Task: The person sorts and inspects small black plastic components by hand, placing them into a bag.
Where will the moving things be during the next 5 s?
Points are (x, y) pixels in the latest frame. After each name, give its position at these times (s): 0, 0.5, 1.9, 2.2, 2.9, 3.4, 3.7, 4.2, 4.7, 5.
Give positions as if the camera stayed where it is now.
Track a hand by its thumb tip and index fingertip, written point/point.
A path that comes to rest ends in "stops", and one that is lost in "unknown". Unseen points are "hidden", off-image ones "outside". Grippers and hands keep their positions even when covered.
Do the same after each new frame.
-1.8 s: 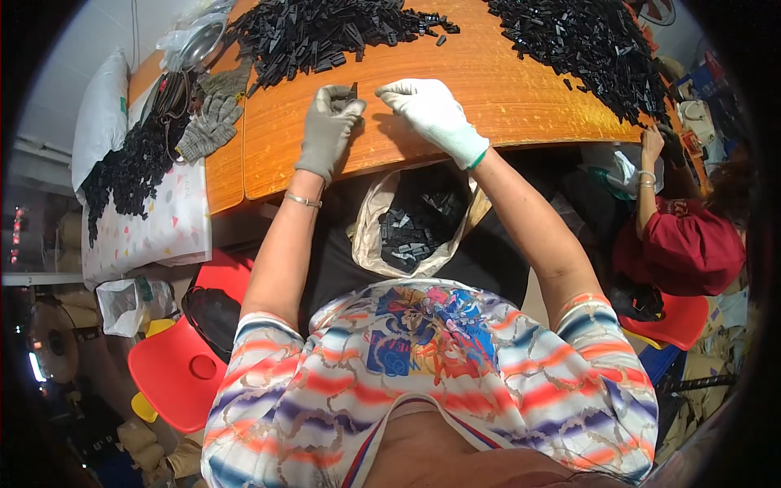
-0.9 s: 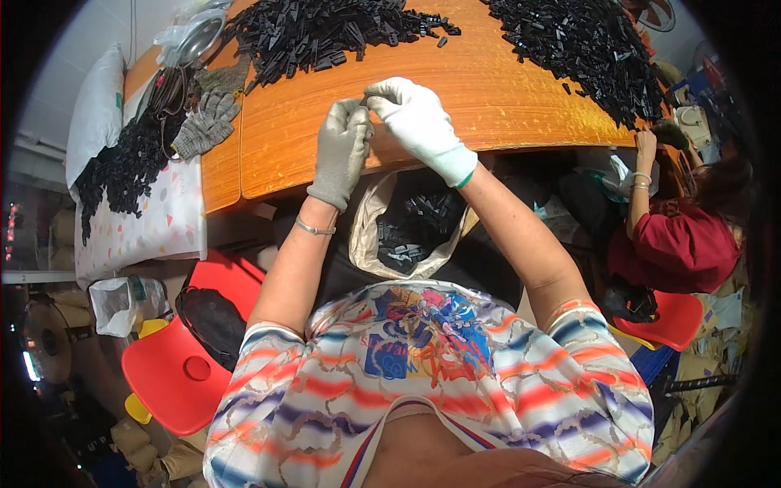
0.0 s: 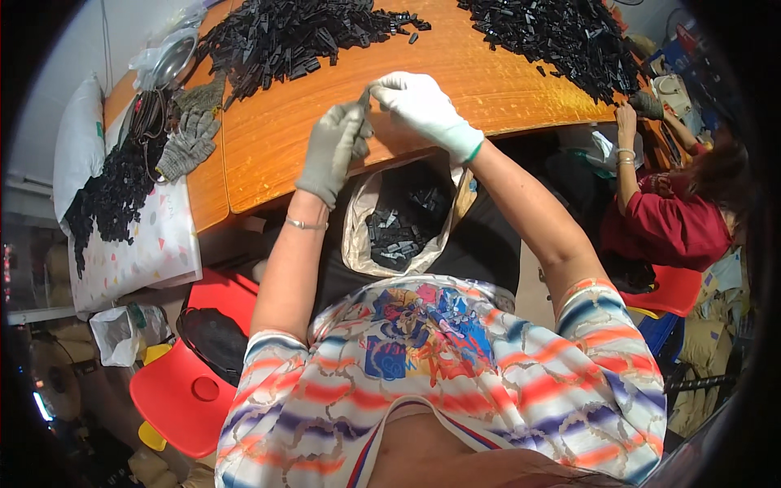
small black plastic component: (365, 98) (377, 164) hidden hidden hidden hidden hidden hidden hidden hidden
small black plastic component: hidden hidden hidden hidden (321, 95) (325, 123) (334, 127) (350, 114) stops
bunch of black plastic components: hidden hidden (362, 52) (374, 84) (342, 82) stops
left hand: (356, 104)/(363, 110) (380, 167)/(390, 179) (338, 86)/(347, 69) (348, 93)/(354, 81) (311, 90)/(316, 82) (300, 100)/(329, 100) (317, 111)/(345, 111) (342, 123)/(348, 111) (340, 121)/(351, 123) (342, 122)/(352, 121)
right hand: (376, 96)/(375, 90) (382, 157)/(391, 164) (383, 48)/(366, 42) (397, 69)/(383, 62) (371, 122)/(387, 118) (393, 115)/(393, 107) (386, 106)/(373, 102) (365, 108)/(356, 103) stops

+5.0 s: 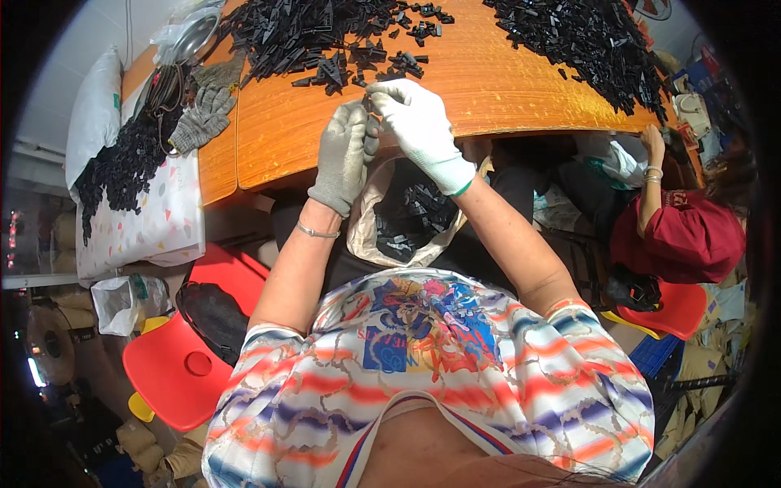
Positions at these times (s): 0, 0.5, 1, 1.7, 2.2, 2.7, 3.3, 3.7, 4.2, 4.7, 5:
small black plastic component: (366, 101) (379, 101) (391, 101) hidden hidden hidden hidden hidden hidden hidden hidden
small black plastic component: hidden hidden hidden hidden hidden (340, 80) (340, 98) (344, 104) (346, 105) (368, 98) (380, 94)
left hand: (358, 106)/(369, 106) (365, 112)/(373, 121) (383, 107)/(392, 117) (398, 188)/(399, 173) (329, 81)/(333, 69) (330, 81)/(325, 72) (342, 104)/(348, 101) (345, 112)/(355, 107) (349, 115)/(355, 110) (356, 113)/(367, 128) (376, 93)/(384, 109)
right hand: (377, 97)/(373, 89) (376, 119)/(383, 112) (400, 97)/(397, 89) (394, 104)/(404, 111) (393, 87)/(403, 83) (398, 105)/(407, 103) (363, 103)/(375, 105) (361, 88)/(352, 86) (355, 98)/(353, 89) (361, 119)/(368, 112) (386, 94)/(389, 90)

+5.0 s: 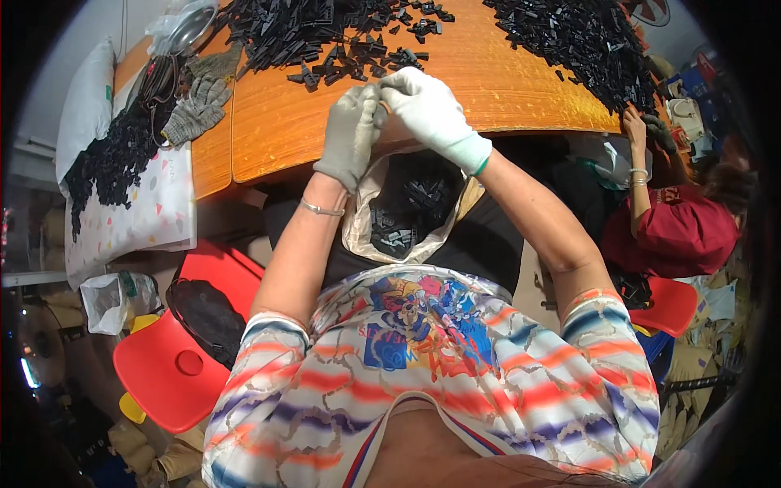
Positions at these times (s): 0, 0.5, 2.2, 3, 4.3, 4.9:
small black plastic component: (378, 89) (400, 141) hidden hidden hidden hidden
small black plastic component: hidden hidden (298, 88) (329, 88) (385, 122) hidden
left hand: (375, 87)/(381, 104) (398, 145)/(406, 151) (306, 91)/(302, 88) (330, 101)/(337, 96) (382, 129)/(389, 133) (396, 188)/(398, 165)
right hand: (385, 90)/(387, 85) (402, 133)/(402, 138) (357, 90)/(355, 91) (339, 86)/(340, 79) (394, 103)/(384, 110) (385, 83)/(384, 79)

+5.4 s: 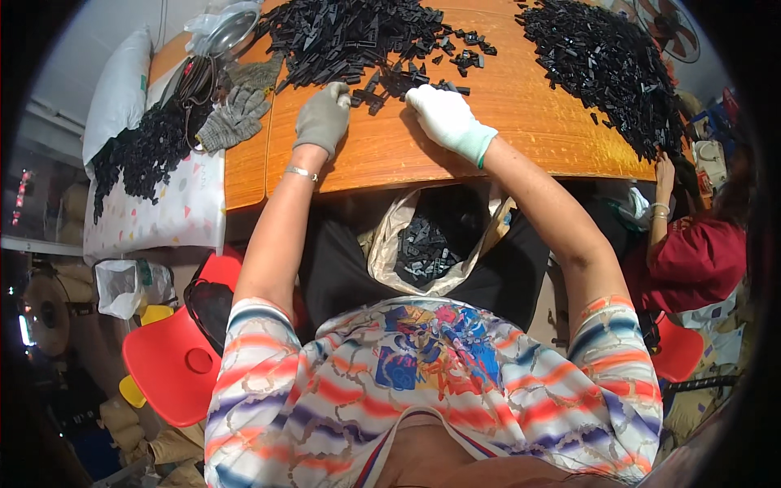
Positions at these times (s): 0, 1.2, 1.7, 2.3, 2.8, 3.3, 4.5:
small black plastic component: hidden (360, 103) (379, 121) (394, 118) (405, 115) (419, 161) hidden
left hand: (344, 94)/(344, 90) (359, 112)/(365, 108) (374, 134)/(384, 127) (371, 134)/(383, 144) (397, 118)/(407, 124) (415, 163)/(421, 170) (378, 127)/(361, 115)
right hand: (418, 111)/(415, 106) (403, 121)/(399, 116) (392, 115)/(388, 103) (382, 130)/(385, 121) (413, 106)/(413, 100) (422, 147)/(426, 156) (409, 113)/(412, 105)

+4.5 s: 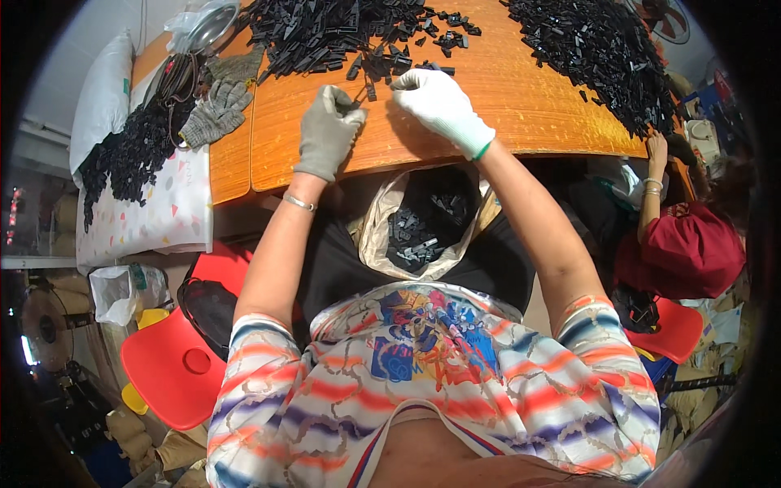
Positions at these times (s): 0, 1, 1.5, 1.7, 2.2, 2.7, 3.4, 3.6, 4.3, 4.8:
small black plastic component: (347, 107) (380, 107) (375, 110) (381, 108) (396, 102) (413, 155) hidden hidden hidden hidden
small black plastic component: (371, 91) (371, 91) (371, 91) (371, 91) (371, 91) (371, 91) (368, 83) (368, 81) (374, 109) (376, 110)
left hand: (362, 112)/(344, 100) (373, 114)/(381, 108) (375, 120)/(380, 115) (377, 116)/(380, 116) (390, 104)/(397, 109) (406, 153)/(415, 162) (376, 88)/(354, 77) (376, 83)/(359, 79) (361, 116)/(374, 112) (371, 116)/(380, 116)
right hand: (393, 96)/(396, 88) (393, 95)/(388, 87) (381, 111)/(384, 104) (383, 116)/(388, 109) (407, 98)/(406, 92) (414, 140)/(419, 151) (425, 82)/(424, 78) (427, 84)/(425, 81) (388, 96)/(387, 95) (384, 101)/(383, 91)

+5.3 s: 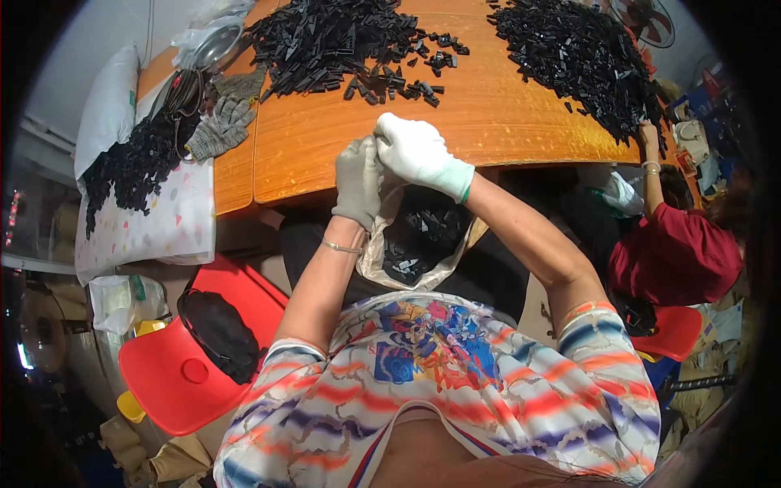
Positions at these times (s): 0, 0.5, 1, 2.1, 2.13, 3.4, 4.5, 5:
small black plastic component: hidden hidden hidden (347, 104) (348, 106) (356, 119) hidden (378, 118)
left hand: (370, 136)/(378, 147) (387, 134)/(392, 136) (414, 198)/(421, 193) (334, 103)/(332, 101) (334, 104)/(331, 101) (349, 124)/(358, 123) (362, 119)/(368, 129) (374, 127)/(379, 129)
right hand: (379, 137)/(382, 131) (402, 121)/(399, 118) (402, 139)/(417, 149) (404, 116)/(390, 116) (405, 115)/(391, 114) (369, 115)/(370, 113) (373, 126)/(380, 122) (388, 113)/(389, 117)

